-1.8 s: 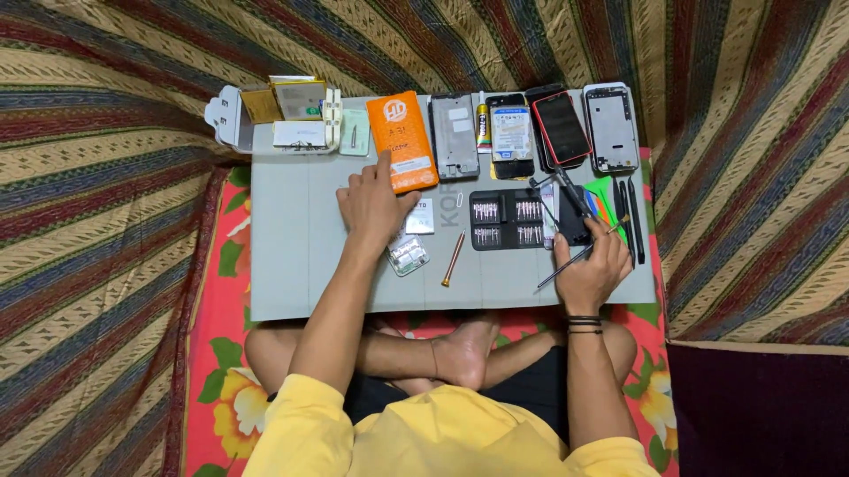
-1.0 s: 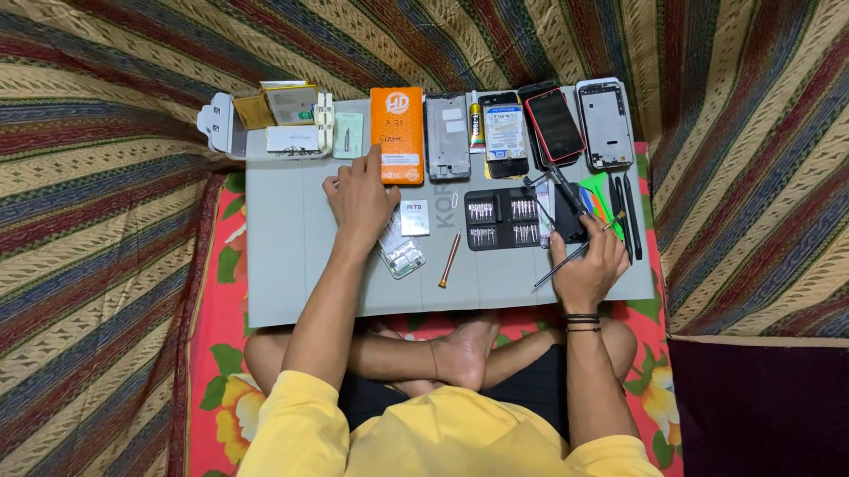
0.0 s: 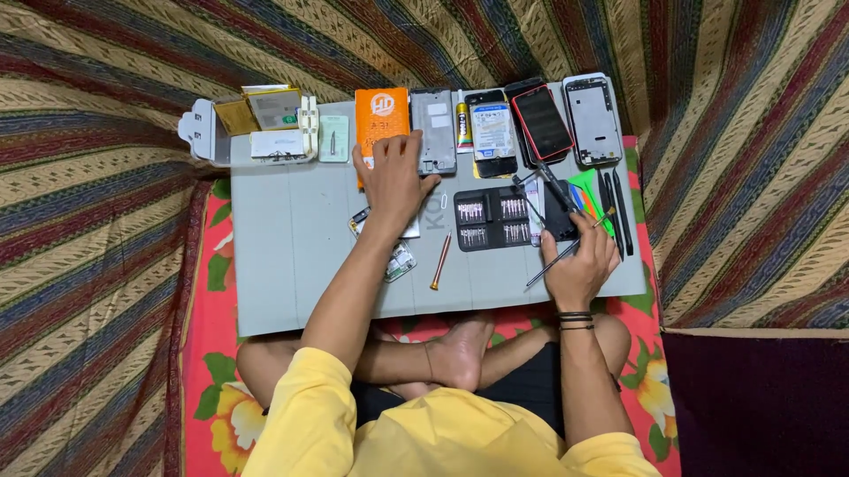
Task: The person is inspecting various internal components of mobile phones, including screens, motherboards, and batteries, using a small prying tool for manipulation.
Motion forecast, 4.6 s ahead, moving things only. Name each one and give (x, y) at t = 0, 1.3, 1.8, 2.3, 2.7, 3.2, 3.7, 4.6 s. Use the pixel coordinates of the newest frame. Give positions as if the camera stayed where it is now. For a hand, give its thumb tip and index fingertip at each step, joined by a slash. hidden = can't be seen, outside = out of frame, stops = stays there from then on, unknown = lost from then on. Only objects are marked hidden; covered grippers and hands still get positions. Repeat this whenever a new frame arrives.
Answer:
opened phone with exposed circuit board: (395, 254) (395, 254) (395, 254) (395, 254) (395, 254) (374, 253) stops
left hand: (433, 177)/(418, 131) (486, 178)/(480, 135) (471, 175)/(459, 141) (326, 236)/(310, 224) (330, 238)/(314, 225) (408, 281)/(380, 216) (407, 276)/(382, 218) (401, 277)/(378, 219)

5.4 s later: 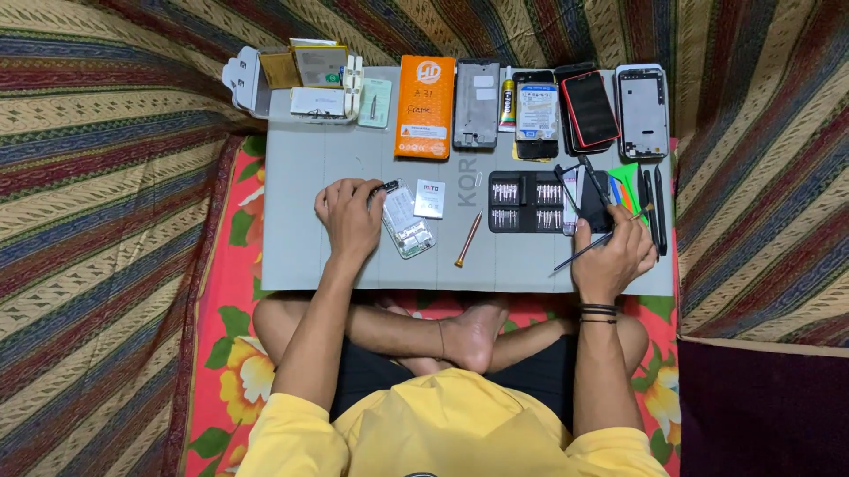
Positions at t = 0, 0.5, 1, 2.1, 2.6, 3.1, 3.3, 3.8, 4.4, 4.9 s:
thin purple-handled brush: (601, 240) (601, 239) (601, 240) (582, 250) (442, 211) (448, 218) (410, 241) (414, 239) (500, 272) (504, 293)
opened phone with exposed circuit board: (406, 221) (406, 221) (407, 221) (404, 221) (401, 223) (399, 222) (395, 218) (399, 222) (452, 257) (461, 265)
small white MITO battery: (428, 199) (428, 199) (428, 199) (428, 199) (425, 198) (444, 189) (455, 190) stops
left hand: (384, 191)/(381, 185) (386, 194)/(382, 186) (387, 189)/(381, 180) (390, 191)/(383, 184) (390, 196)/(380, 180) (362, 197)/(371, 178) (355, 199)/(367, 180) (364, 193)/(365, 182) (445, 237)/(447, 202) (449, 228)/(451, 208)
right hand: (578, 221)/(607, 208) (579, 221)/(608, 208) (578, 222)/(607, 209) (568, 218)/(584, 211) (428, 221)/(429, 190) (424, 210)/(436, 186) (391, 249)/(406, 210) (401, 246)/(408, 206) (461, 256)/(476, 226) (476, 268)/(491, 237)

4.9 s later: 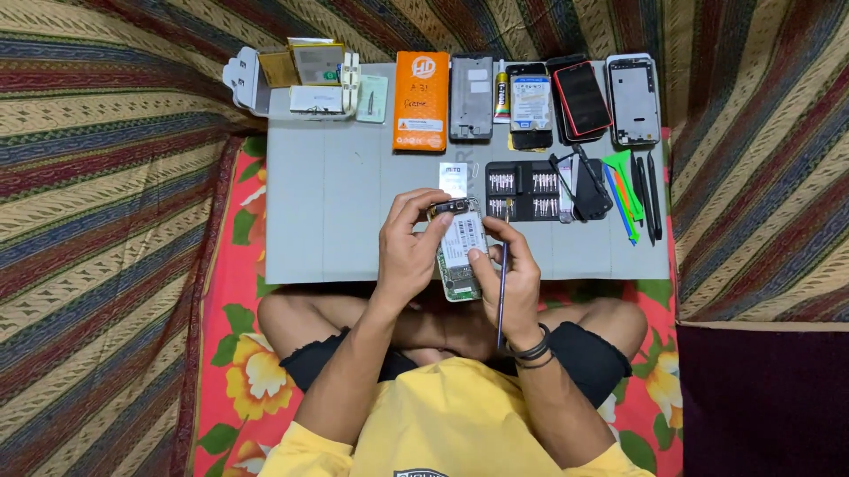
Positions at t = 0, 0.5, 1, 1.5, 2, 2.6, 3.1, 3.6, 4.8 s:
thin purple-handled brush: (504, 276) (503, 275) (505, 274) (507, 276) (506, 280) (505, 285) (545, 271) (583, 268) (579, 274)
left hand: (449, 213)/(449, 193) (446, 213)/(446, 196) (448, 212)/(446, 194) (457, 212)/(444, 180) (468, 214)/(452, 189) (459, 218)/(464, 211) (457, 223)/(450, 227) (472, 241)/(450, 241) (480, 251)/(457, 242)
right hand: (476, 252)/(489, 222) (476, 251)/(488, 221) (479, 252)/(493, 221) (479, 252)/(494, 222) (480, 256)/(500, 227) (476, 259)/(496, 232) (532, 245)/(528, 223) (522, 235)/(498, 236) (511, 239)/(492, 244)

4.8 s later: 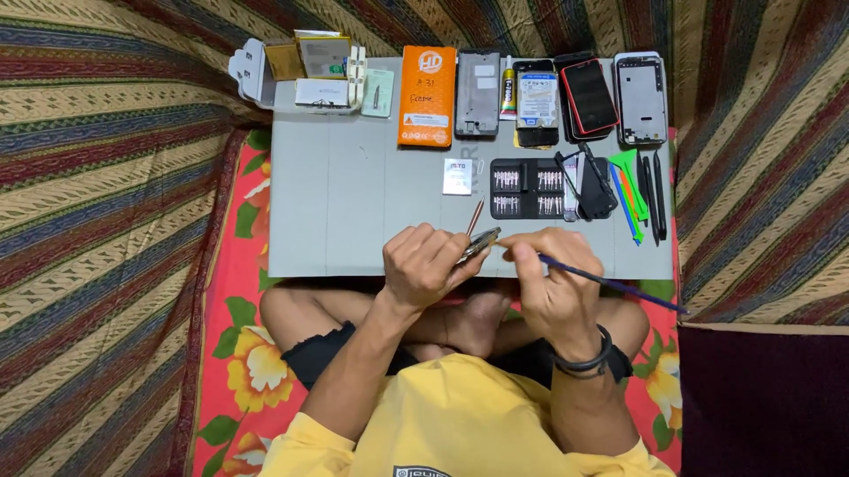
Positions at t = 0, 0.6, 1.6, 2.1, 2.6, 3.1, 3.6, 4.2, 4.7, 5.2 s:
thin purple-handled brush: (588, 276) (559, 300) (553, 299) (583, 288) (576, 295) (578, 288) (567, 291) (564, 287) (556, 289) (554, 289)
opened phone with exposed circuit board: (472, 248) (467, 237) (468, 235) (467, 234) (460, 271) (461, 268) (460, 263) (461, 260) (462, 250) (463, 245)
left hand: (486, 250)/(464, 240) (478, 234)/(458, 234) (479, 229)/(457, 236) (482, 231)/(456, 236) (470, 223)/(462, 243) stops
right hand: (519, 238)/(499, 243) (497, 256)/(487, 251) (495, 249)/(483, 243) (517, 249)/(505, 247) (519, 249)/(508, 244) (511, 245)/(502, 244) (515, 244)/(504, 236) (502, 249)/(494, 252) (498, 246)/(491, 245) (501, 241)/(494, 239)

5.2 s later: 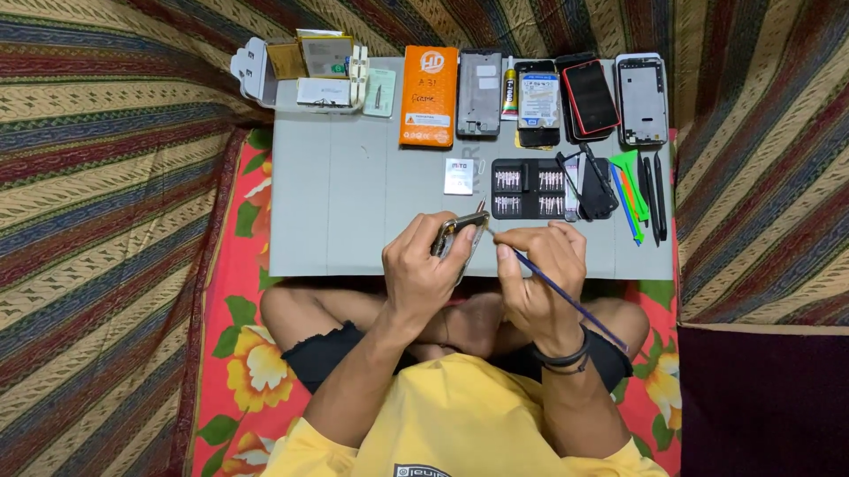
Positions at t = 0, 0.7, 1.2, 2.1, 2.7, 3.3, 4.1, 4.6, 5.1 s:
thin purple-handled brush: (554, 288) (555, 278) (545, 282) (537, 291) (530, 296) (527, 296) (535, 295) (524, 295) (515, 268)
opened phone with exposed circuit board: (463, 244) (462, 240) (461, 244) (458, 242) (452, 239) (447, 237) (445, 232) (431, 226) (436, 206)
left hand: (471, 226)/(460, 225) (476, 228)/(460, 226) (468, 225)/(457, 223) (465, 224)/(454, 222) (457, 215)/(450, 214) (448, 209)/(444, 209) (439, 202)/(439, 203) (425, 194)/(425, 195) (431, 175)/(428, 175)
right hand: (501, 240)/(494, 238) (498, 239)/(491, 237) (488, 248)/(482, 248) (482, 253)/(478, 253) (483, 258)/(475, 256) (473, 260)/(470, 261) (482, 263)/(475, 261) (470, 258)/(464, 259) (468, 239)/(465, 238)

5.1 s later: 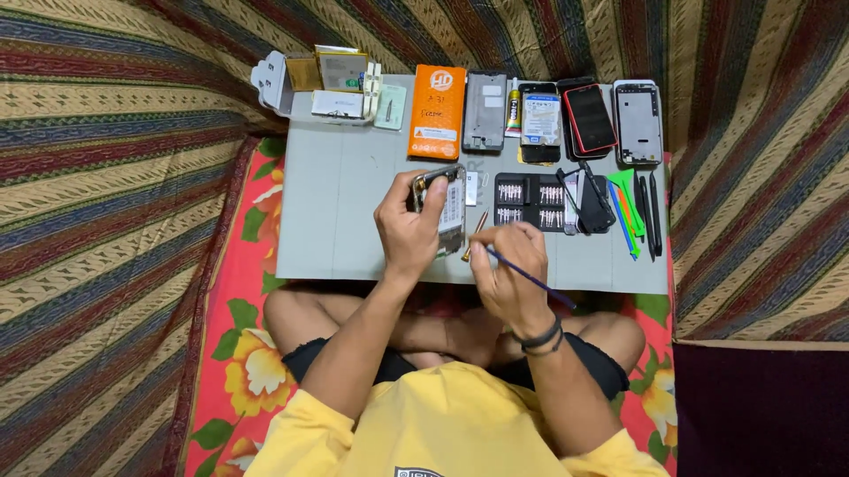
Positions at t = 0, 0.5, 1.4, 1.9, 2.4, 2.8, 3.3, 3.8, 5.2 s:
thin purple-handled brush: (517, 270) (519, 247) (523, 261) (573, 252) (528, 256) (563, 236) (572, 238) (580, 239) (585, 239)
opened phone with exposed circuit board: (444, 209) (447, 190) (437, 185) (429, 185) (437, 190) (458, 208) (460, 226) (463, 232) (481, 232)
left hand: (442, 180)/(438, 181) (444, 155)/(443, 161) (427, 148)/(430, 155) (404, 147)/(412, 157) (405, 154)/(412, 169) (416, 194)/(419, 212) (424, 203)/(421, 178) (433, 219)/(440, 200) (445, 235)/(457, 197)
right hand: (473, 242)/(471, 241) (476, 222)/(473, 222) (479, 234)/(476, 233) (517, 224)/(500, 224) (480, 233)/(487, 212) (511, 212)/(516, 195) (515, 217)/(515, 196) (520, 218)/(520, 198) (540, 212)/(543, 193)

